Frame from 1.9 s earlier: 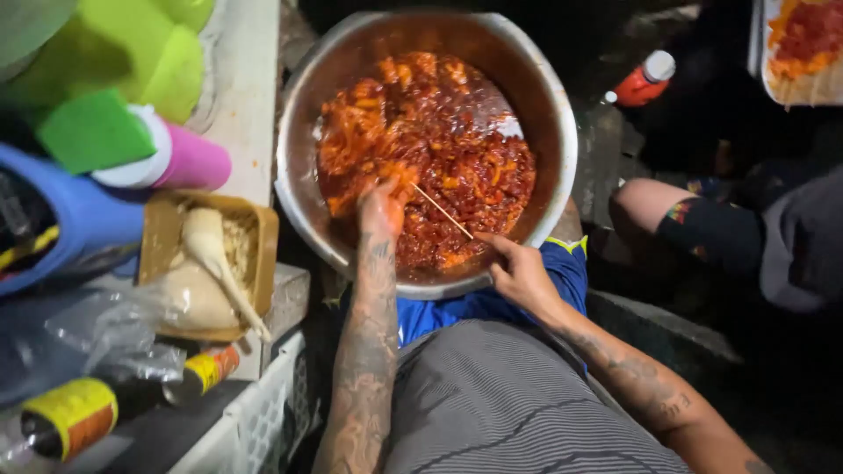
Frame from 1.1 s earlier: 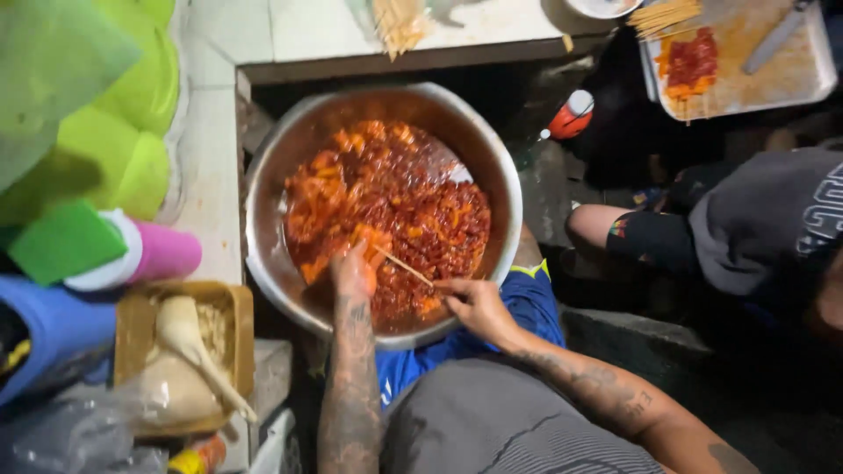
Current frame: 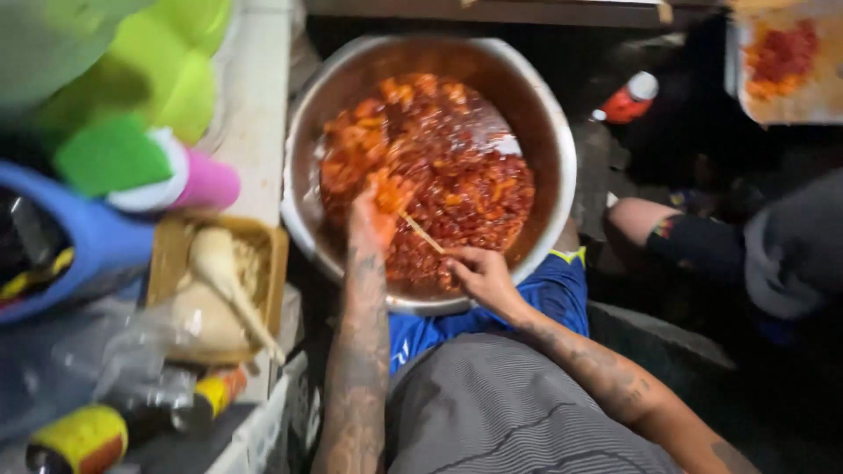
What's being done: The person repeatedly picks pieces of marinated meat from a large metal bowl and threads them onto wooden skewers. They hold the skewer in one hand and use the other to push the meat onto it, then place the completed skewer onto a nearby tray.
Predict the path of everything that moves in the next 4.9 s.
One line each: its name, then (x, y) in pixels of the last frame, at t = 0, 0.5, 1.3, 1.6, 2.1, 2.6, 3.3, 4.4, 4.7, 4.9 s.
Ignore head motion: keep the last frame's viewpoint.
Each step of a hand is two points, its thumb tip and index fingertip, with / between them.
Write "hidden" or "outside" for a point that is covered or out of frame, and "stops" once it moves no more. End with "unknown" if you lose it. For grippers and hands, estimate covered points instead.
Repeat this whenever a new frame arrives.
wooden skewer: (423, 233) (424, 240) (432, 255) (436, 248) (452, 197) (484, 204) (495, 199) (517, 196) (497, 194) (501, 185)
orange chunk of marinated meat: (391, 195) (396, 203) (406, 217) (412, 217) (470, 221) (502, 231) (513, 230) (534, 229) (515, 224) (518, 217)
left hand: (379, 180)/(382, 172) (385, 199)/(375, 189) (395, 206)/(402, 204) (399, 209)/(408, 205) (425, 202)/(422, 202) (419, 186)/(418, 193) (437, 191)/(426, 181) (436, 176)/(432, 166) (412, 207)/(413, 206) (458, 198)/(456, 189)
right hand: (448, 260)/(442, 258) (448, 273)/(439, 264) (458, 273)/(447, 266) (455, 271)/(448, 265) (473, 232)/(470, 232) (506, 242)/(503, 243) (518, 241)/(514, 241) (535, 241)/(531, 240) (517, 236)/(513, 235) (519, 229)/(516, 227)

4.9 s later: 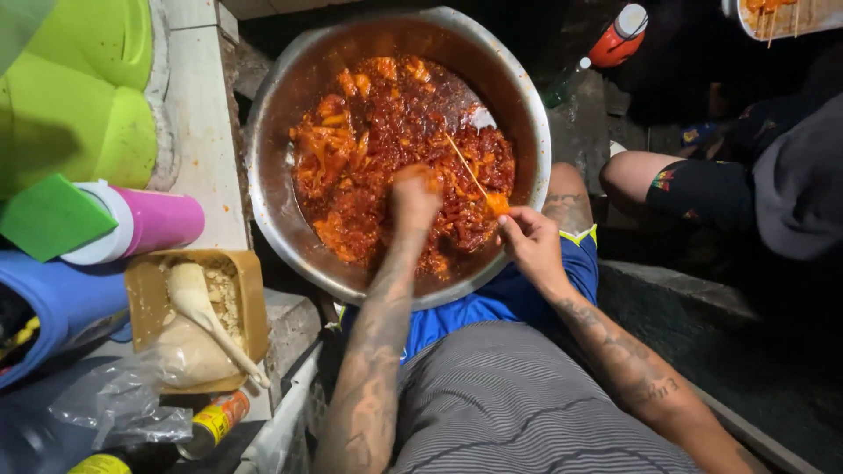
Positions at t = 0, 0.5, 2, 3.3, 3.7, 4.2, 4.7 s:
wooden skewer: (473, 172) (492, 170) (478, 178) (484, 180) (486, 173) (496, 173) (486, 170)
orange chunk of marinated meat: (497, 204) (514, 201) (502, 210) (505, 209) (508, 204) (516, 205) (508, 204)
left hand: (437, 189)/(434, 179) (461, 177)/(457, 168) (376, 229)/(357, 239) (373, 193)/(365, 201) (439, 179)/(427, 177) (400, 159)/(390, 151) (420, 171)/(410, 166)
right hand: (499, 216)/(496, 214) (518, 213)/(514, 212) (505, 222)/(502, 222) (509, 220)/(506, 220) (511, 216)/(509, 214) (520, 216)/(517, 216) (513, 216)/(509, 213)

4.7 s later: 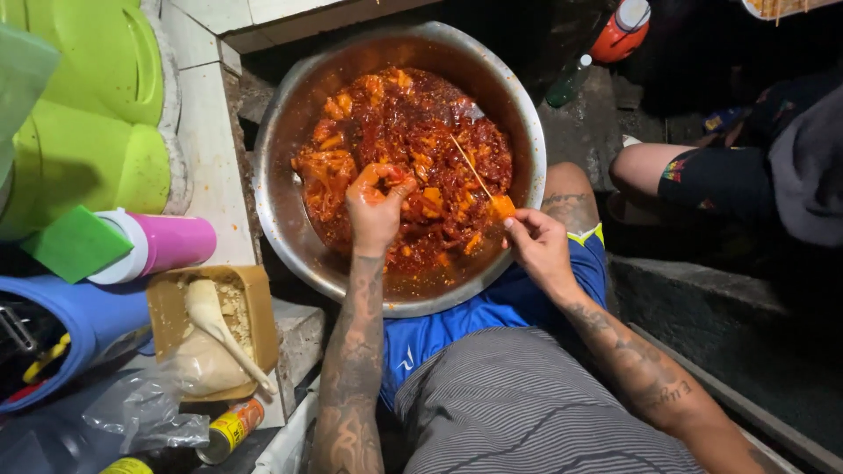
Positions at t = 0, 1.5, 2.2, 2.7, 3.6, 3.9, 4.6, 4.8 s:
wooden skewer: (478, 175) (437, 175) (464, 200) (453, 185) (452, 216) (451, 223) (456, 215) (454, 216)
orange chunk of marinated meat: (502, 207) (461, 205) (484, 229) (471, 209) (472, 235) (467, 240) (473, 228) (472, 229)
red strip of marinated meat: (393, 178) (402, 154) (422, 166) (427, 184) (429, 189) (432, 194) (432, 186) (430, 187)
left hand: (411, 180)/(400, 176) (394, 153)/(402, 145) (411, 158)/(413, 154) (430, 191)/(426, 174) (424, 181)/(423, 177) (420, 183)/(427, 182) (414, 170)/(423, 167) (413, 171)/(418, 168)
right hand: (508, 219)/(504, 216) (468, 220)/(466, 216) (485, 243)/(486, 241) (473, 223)/(478, 226) (481, 244)/(476, 240) (474, 251)/(471, 247) (480, 236)/(478, 232) (483, 239)/(476, 233)

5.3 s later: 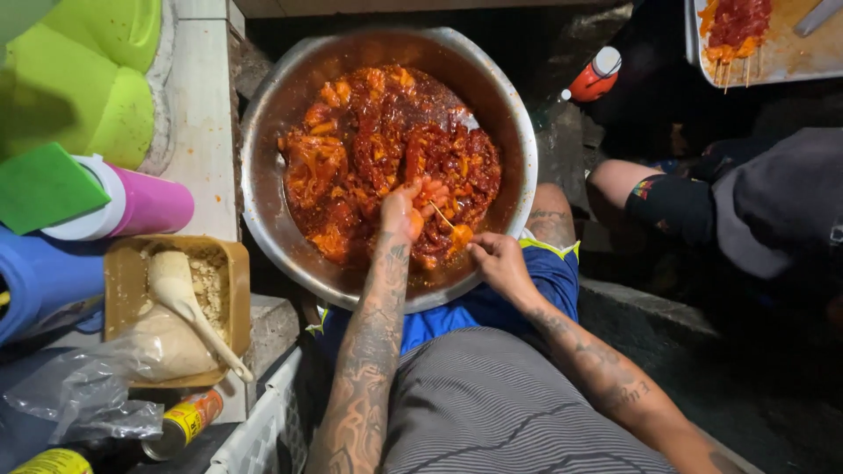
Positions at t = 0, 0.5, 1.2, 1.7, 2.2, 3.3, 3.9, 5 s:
wooden skewer: (448, 221) (466, 221) (466, 221) (461, 227) (456, 228) (469, 224) (453, 224) (452, 229)
orange chunk of marinated meat: (461, 236) (482, 238) (484, 238) (479, 243) (468, 244) (489, 243) (465, 243) (464, 249)
red strip of marinated meat: (428, 196) (436, 191) (437, 195) (434, 197) (439, 196) (449, 197) (445, 198) (443, 208)
left hand: (417, 176)/(423, 175) (417, 166)/(425, 164) (431, 175)/(423, 178) (427, 177)/(419, 176) (430, 181)/(423, 181) (436, 180)/(440, 181) (432, 182)/(437, 184) (431, 195)/(426, 202)
right hand: (470, 245)/(465, 241) (489, 247)/(484, 242) (492, 250)/(485, 244) (488, 254)/(482, 249) (473, 257)/(470, 253) (493, 258)/(488, 250) (469, 256)/(466, 252) (470, 258)/(467, 256)

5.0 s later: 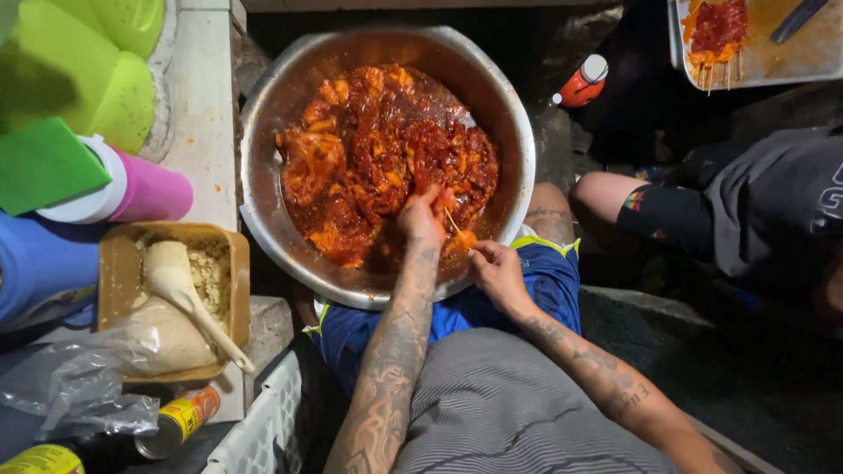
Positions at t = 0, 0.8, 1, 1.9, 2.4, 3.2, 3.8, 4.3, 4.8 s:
wooden skewer: (452, 221) (469, 230) (469, 236) (443, 219) (440, 227) (443, 229) (452, 228) (455, 229) (458, 224)
orange chunk of marinated meat: (464, 241) (487, 252) (487, 255) (466, 239) (465, 242) (462, 249) (470, 242) (471, 243) (478, 238)
red strip of marinated meat: (443, 200) (448, 209) (450, 217) (415, 191) (405, 196) (427, 202) stops
left hand: (431, 188)/(425, 194) (439, 193)/(431, 196) (445, 208)/(440, 217) (383, 165)/(401, 167) (409, 192)/(402, 187) (417, 181)/(429, 182) (444, 202)/(439, 191) (447, 203)/(439, 189) (414, 174)/(416, 172)
right hand: (470, 250)/(467, 248) (493, 261)/(488, 258) (493, 266)/(487, 263) (476, 254)/(469, 249) (474, 256)/(468, 251) (471, 259)/(468, 258) (476, 252)/(472, 247) (477, 251)/(474, 249) (484, 249)/(481, 246)

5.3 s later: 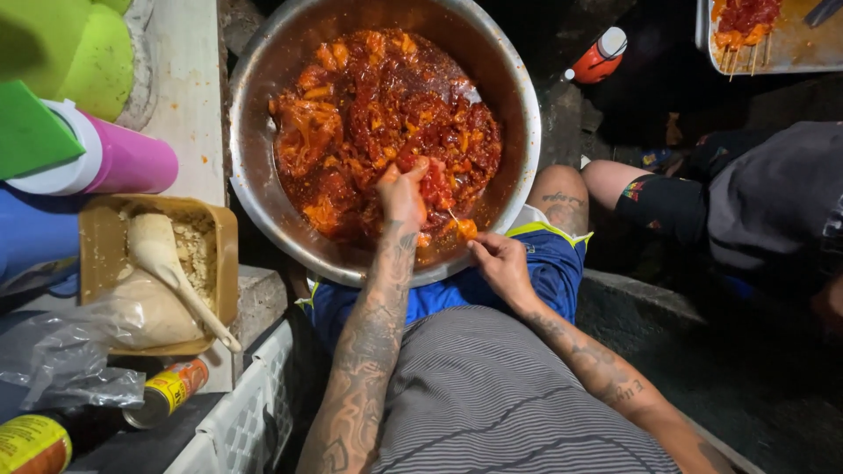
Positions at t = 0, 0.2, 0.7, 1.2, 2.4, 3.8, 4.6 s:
left hand: (424, 161)/(409, 152) (421, 165)/(412, 165) (408, 149)/(411, 148) (417, 158)/(412, 166) (461, 189)/(443, 180) (411, 167)/(404, 175) (416, 169)/(414, 170)
right hand: (471, 241)/(468, 236) (471, 238)/(468, 232) (482, 228)/(478, 223) (466, 244)/(462, 237) (466, 232)/(464, 229) (476, 239)/(473, 233) (472, 242)/(468, 235)

